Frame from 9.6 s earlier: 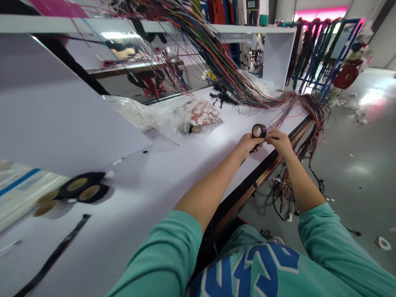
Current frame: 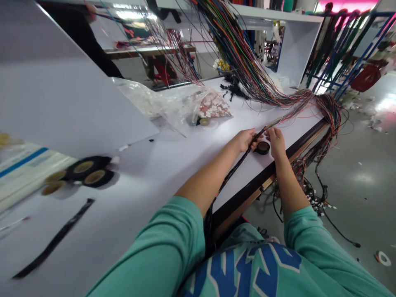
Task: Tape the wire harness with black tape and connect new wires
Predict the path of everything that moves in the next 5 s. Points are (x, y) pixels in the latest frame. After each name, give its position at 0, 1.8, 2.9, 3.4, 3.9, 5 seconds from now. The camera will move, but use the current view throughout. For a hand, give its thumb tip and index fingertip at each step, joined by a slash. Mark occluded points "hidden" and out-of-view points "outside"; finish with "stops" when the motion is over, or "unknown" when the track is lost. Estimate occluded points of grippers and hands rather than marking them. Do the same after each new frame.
black tape roll: (263, 148) (263, 143) (254, 141) (250, 150) hidden hidden
partly taped wire harness: (255, 138) (258, 136) (250, 127) (244, 131) hidden (245, 162)
left hand: (256, 131)/(262, 136) (258, 134)/(259, 134) (252, 128)/(248, 129) (245, 135)/(243, 134) unknown
right hand: (269, 128)/(268, 131) (259, 141)/(256, 139) (251, 135)/(248, 139) (249, 150)/(248, 152) (253, 146)/(248, 144) (260, 139)/(257, 144)

